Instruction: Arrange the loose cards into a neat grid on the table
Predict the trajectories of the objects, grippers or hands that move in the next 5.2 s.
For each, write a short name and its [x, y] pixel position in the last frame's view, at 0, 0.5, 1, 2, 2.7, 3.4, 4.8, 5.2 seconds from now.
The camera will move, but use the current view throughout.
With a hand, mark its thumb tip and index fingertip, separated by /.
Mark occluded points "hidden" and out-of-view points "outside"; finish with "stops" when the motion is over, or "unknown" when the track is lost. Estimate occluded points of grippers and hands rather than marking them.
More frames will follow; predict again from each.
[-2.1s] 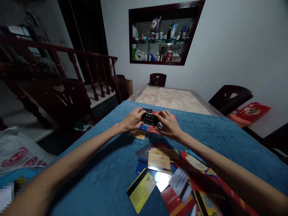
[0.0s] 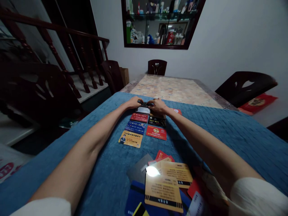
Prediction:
tan printed card: [162, 188] [162, 188] [162, 188] [157, 187] [159, 183] [165, 182] [162, 173] [163, 171]
left hand: [139, 105]/[143, 103] [139, 102]/[141, 102] [146, 117]/[149, 118] [158, 209]/[161, 186] [152, 210]/[151, 204] [153, 201]/[155, 203] [146, 175]/[153, 173] [146, 172]/[153, 168]
right hand: [149, 106]/[147, 104] [152, 108]/[149, 105] [156, 125]/[152, 123] outside/[166, 189] [171, 212]/[169, 203] [181, 213]/[175, 210] [181, 187]/[169, 173] [178, 190]/[172, 172]

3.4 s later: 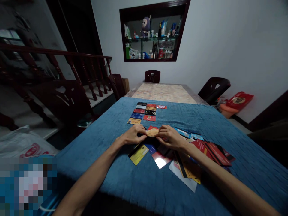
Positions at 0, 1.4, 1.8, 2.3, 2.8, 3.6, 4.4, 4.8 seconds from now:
tan printed card: [152, 133] [152, 132] [152, 131] [151, 130] [149, 125] [134, 119] stops
left hand: [146, 137]/[148, 139] [143, 132]/[147, 131] [143, 131]/[147, 129] [143, 130]/[147, 126] [141, 128]/[146, 122] [130, 122]/[134, 114] [129, 124]/[132, 120] [129, 123]/[133, 121]
right hand: [157, 138]/[156, 141] [159, 134]/[154, 130] [157, 134]/[155, 127] [159, 132]/[156, 128] [155, 129]/[154, 123] [140, 123]/[140, 117] [138, 125]/[140, 124] [138, 124]/[139, 124]

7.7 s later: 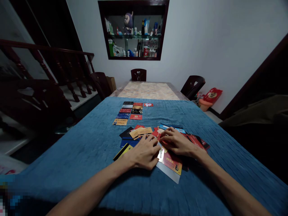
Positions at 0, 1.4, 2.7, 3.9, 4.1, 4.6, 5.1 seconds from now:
gold card with black stripe: [164, 146] [158, 139] [158, 134] [160, 137] [160, 138] [155, 135] [155, 128]
left hand: [158, 159]/[157, 154] [157, 153]/[156, 148] [151, 138]/[153, 140] [152, 141]/[158, 129] [152, 141]/[157, 131] [149, 142]/[153, 130] [150, 133]/[153, 124]
right hand: [162, 143]/[160, 145] [161, 140]/[157, 138] [163, 136]/[161, 136] [167, 134]/[161, 134] [167, 134]/[160, 134] [163, 141]/[159, 130] [161, 132]/[159, 124]

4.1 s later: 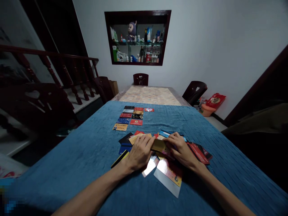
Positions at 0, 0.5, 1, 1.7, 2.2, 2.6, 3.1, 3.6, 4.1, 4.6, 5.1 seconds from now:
gold card with black stripe: [160, 145] [155, 142] [156, 134] [152, 117] [151, 113] [150, 113] stops
left hand: [152, 149]/[157, 138] [148, 149]/[153, 137] [150, 140]/[153, 131] [147, 120]/[149, 116] [148, 116]/[148, 114] [147, 115]/[146, 114] [147, 114]/[146, 114] [147, 114]/[147, 115] [146, 117]/[147, 116] [143, 128]/[144, 127] [143, 142]/[141, 140]
right hand: [167, 142]/[160, 142] [163, 149]/[159, 137] [162, 139]/[159, 130] [155, 120]/[155, 115] [154, 116]/[154, 113] [153, 116]/[153, 113] [153, 115]/[153, 114] [153, 115]/[153, 113] [153, 118]/[152, 115] [152, 125]/[149, 122] [147, 141]/[146, 135]

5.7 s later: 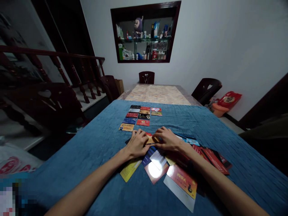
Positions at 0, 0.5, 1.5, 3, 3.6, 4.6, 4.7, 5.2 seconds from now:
tan printed card: [150, 140] [150, 141] [149, 136] [147, 133] [146, 130] [127, 126] [126, 126] [126, 128]
left hand: [150, 145]/[149, 143] [149, 145]/[147, 145] [144, 137]/[145, 139] [137, 133]/[143, 129] [138, 132]/[143, 126] [121, 129]/[126, 121] [121, 130]/[125, 122] [120, 131]/[125, 126]
right hand: [155, 146]/[153, 140] [154, 146]/[153, 142] [156, 138]/[152, 138] [152, 137]/[150, 128] [152, 134]/[150, 126] [132, 130]/[133, 124] [131, 130]/[132, 125] [129, 131]/[131, 128]

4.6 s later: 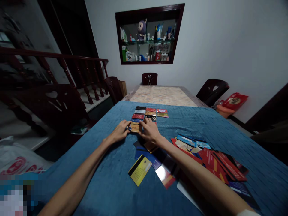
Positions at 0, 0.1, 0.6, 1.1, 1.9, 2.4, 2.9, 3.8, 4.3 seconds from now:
left hand: [129, 131]/[133, 123] [128, 131]/[132, 123] [127, 133]/[131, 127] [128, 132]/[131, 129] [127, 130]/[130, 128] [128, 129]/[131, 127] [149, 143]/[149, 140] [152, 152]/[150, 148] [150, 149]/[149, 149]
right hand: [139, 131]/[140, 125] [138, 132]/[139, 126] [136, 133]/[138, 130] [137, 133]/[139, 129] [139, 132]/[139, 128] [155, 138]/[151, 135] [157, 149]/[153, 140] [159, 150]/[157, 145] [161, 148]/[157, 145]

